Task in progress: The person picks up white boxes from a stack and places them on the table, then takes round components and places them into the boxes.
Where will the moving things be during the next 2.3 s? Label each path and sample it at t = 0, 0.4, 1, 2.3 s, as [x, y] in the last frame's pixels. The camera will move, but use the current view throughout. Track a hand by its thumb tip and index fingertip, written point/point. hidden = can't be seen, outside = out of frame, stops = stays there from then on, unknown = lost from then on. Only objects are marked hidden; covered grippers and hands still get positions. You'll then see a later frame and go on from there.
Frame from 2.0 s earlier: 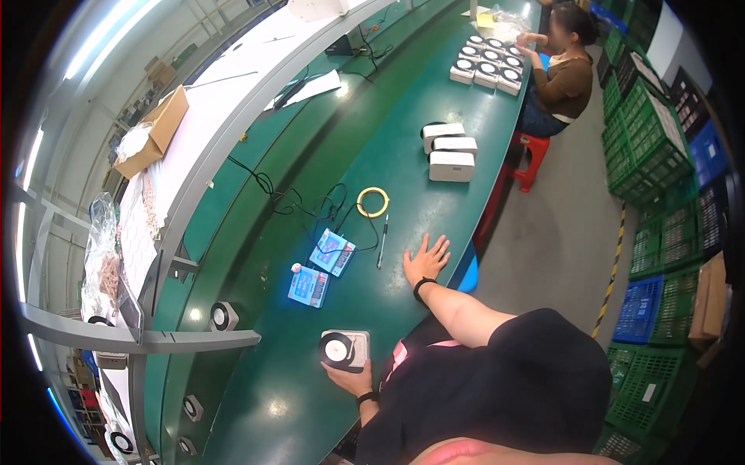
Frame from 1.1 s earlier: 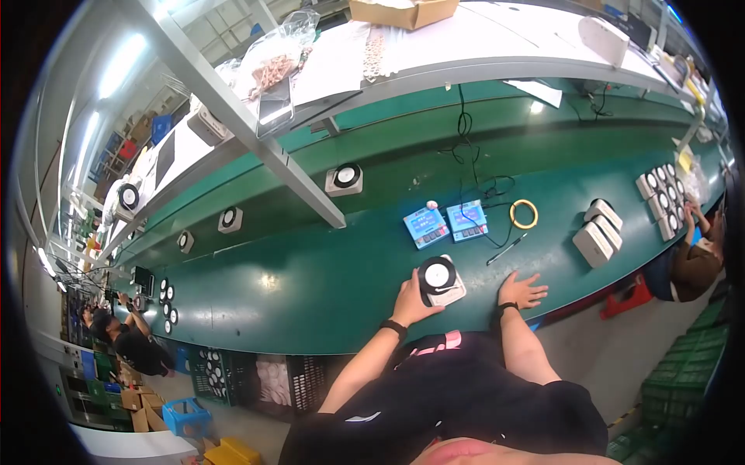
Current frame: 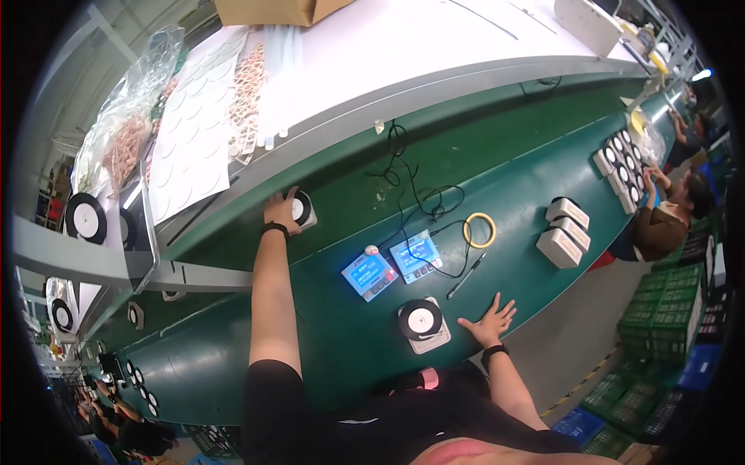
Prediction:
white turntable-style speaker with black disc: [300, 210] [308, 277] [378, 341] [377, 336]
left hand: [295, 230]/[290, 189] [319, 278]/[285, 250] [377, 347]/[355, 333] [376, 345]/[360, 334]

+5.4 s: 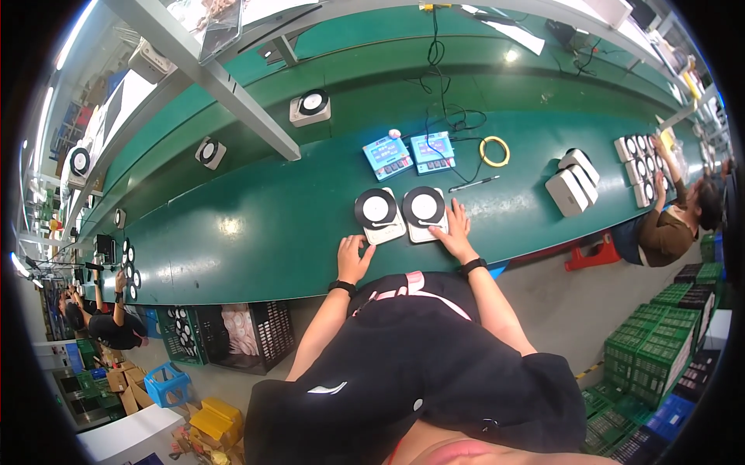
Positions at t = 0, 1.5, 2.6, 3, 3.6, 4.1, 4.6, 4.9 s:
white turntable-style speaker with black disc: [310, 108] [310, 108] [337, 140] [337, 204] [343, 210] stops
left hand: [373, 246]/[365, 243] [341, 190]/[337, 180] [334, 157]/[317, 127] [337, 221]/[309, 200] [327, 228]/[320, 214] stops
right hand: [429, 231]/[443, 206] [443, 223]/[451, 206] [428, 226]/[441, 207] [427, 220]/[439, 202] [435, 218]/[442, 202] [438, 219]/[444, 202] unknown

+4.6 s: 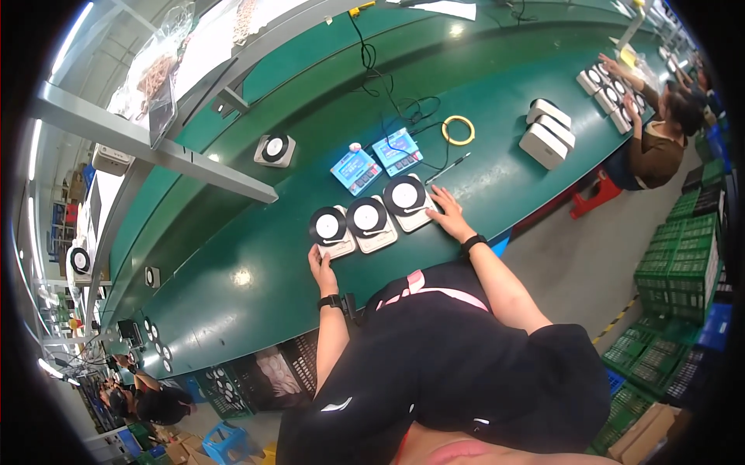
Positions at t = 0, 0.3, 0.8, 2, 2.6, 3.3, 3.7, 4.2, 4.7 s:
white turntable-style speaker with black disc: [275, 150] [275, 150] [275, 150] [275, 150] [275, 150] [351, 73] [291, 135] [281, 247] [299, 232]
left hand: [326, 253]/[317, 244] [326, 253]/[317, 244] [315, 256]/[316, 250] [312, 258]/[313, 253] [281, 149]/[277, 135] [345, 119]/[351, 89] [304, 191]/[274, 160] [306, 258]/[270, 254] [296, 256]/[290, 249]

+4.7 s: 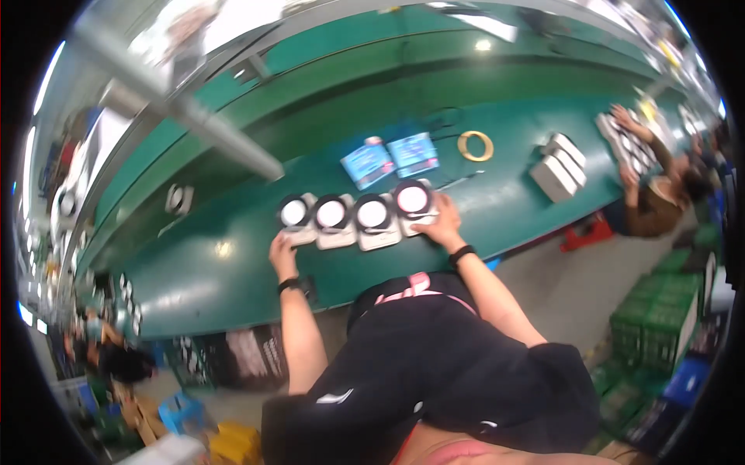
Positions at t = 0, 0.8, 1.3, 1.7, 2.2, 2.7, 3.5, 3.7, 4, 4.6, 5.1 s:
white turntable-style speaker with black disc: [416, 206] [415, 206] [414, 206] [408, 207] [416, 213] [499, 223] [542, 184] [544, 177] [550, 169] stops
white turntable-style speaker with black disc: [376, 220] [376, 220] [376, 220] [376, 220] [376, 220] [376, 220] [376, 220] [376, 220] [376, 220] [444, 215] [444, 215]
white turntable-style speaker with black disc: [298, 217] [294, 221] [294, 221] [291, 223] [292, 221] [307, 226] [328, 226] [326, 228] [326, 227] [364, 230] [364, 231]
white turntable-style speaker with black disc: [553, 179] [553, 179] [553, 179] [553, 179] [553, 179] [553, 179] [555, 171] [557, 164] [563, 156] stops
white turntable-style speaker with black disc: [567, 166] [567, 166] [567, 166] [567, 166] [567, 166] [567, 166] [564, 162] [567, 155] [573, 148] stops
white turntable-style speaker with black disc: [565, 149] [565, 149] [565, 149] [565, 149] [565, 149] [565, 149] [563, 145] [564, 139] [569, 133] stops
left hand: [286, 241]/[281, 233] [279, 243]/[273, 235] [287, 241]/[280, 235] [284, 242]/[280, 236] [283, 242]/[278, 236] [299, 249]/[291, 241] [313, 251]/[303, 243] [311, 252]/[301, 243] [312, 254]/[300, 243] [350, 251]/[341, 245] [335, 244]/[334, 242]

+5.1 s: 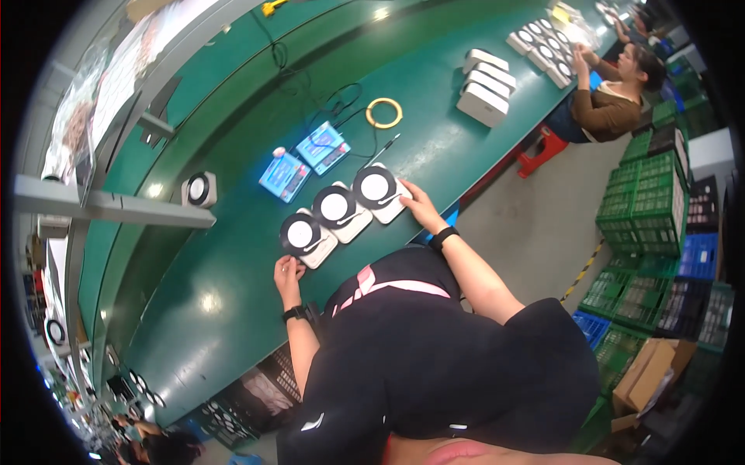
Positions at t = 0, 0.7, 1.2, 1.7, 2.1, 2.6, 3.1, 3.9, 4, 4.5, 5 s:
white turntable-style speaker with black disc: [381, 192] [385, 192] [376, 196] [372, 199] [385, 199] [388, 212] [386, 208] [382, 191] stops
white turntable-style speaker with black disc: [199, 189] [199, 189] [199, 189] [199, 189] [199, 189] [249, 97] [229, 143] [268, 262] stops
left hand: [291, 258]/[290, 256] [291, 258]/[292, 255] [287, 259]/[288, 257] [285, 261]/[286, 260] [242, 220]/[237, 219] [250, 154]/[246, 122] [244, 201]/[216, 174] [272, 280]/[264, 275] stops
right hand: [398, 200]/[397, 180] [398, 204]/[398, 180] [393, 207]/[396, 181] [384, 217]/[394, 183] [392, 217]/[399, 180] [393, 222]/[400, 184] [394, 221]/[400, 185] [392, 212]/[398, 174] stops

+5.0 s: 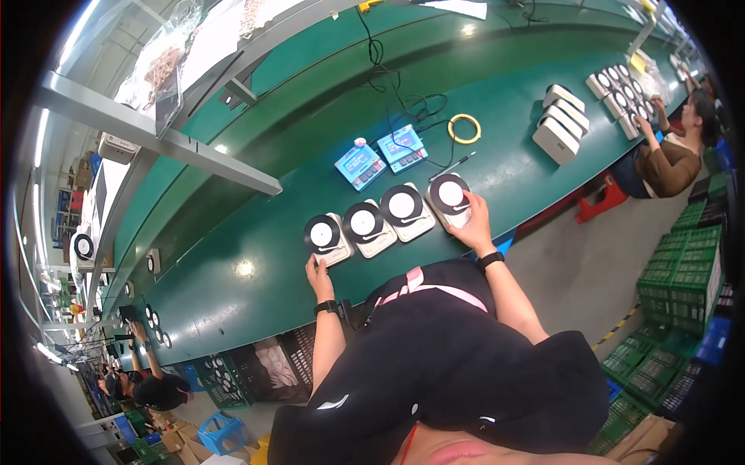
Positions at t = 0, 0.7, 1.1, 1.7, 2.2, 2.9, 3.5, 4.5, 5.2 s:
white turntable-style speaker with black disc: [451, 199] [484, 178] [523, 154] [546, 134] stops
white turntable-style speaker with black disc: [327, 238] [326, 238] [327, 238] [328, 237] [333, 240] [341, 240] stops
left hand: [322, 259]/[316, 252] [321, 259]/[316, 253] [322, 260]/[317, 255] [316, 253]/[316, 255] [328, 231]/[311, 229] [311, 251]/[316, 242] [307, 255]/[318, 247] [308, 253]/[317, 245] [327, 245]/[323, 240]
right hand: [452, 223]/[468, 191] [492, 190]/[504, 176] [527, 163]/[543, 153] [548, 140]/[564, 132] [447, 207]/[456, 184] [429, 222]/[433, 194] [427, 226]/[433, 194] [415, 228]/[430, 189] [420, 228]/[428, 185]

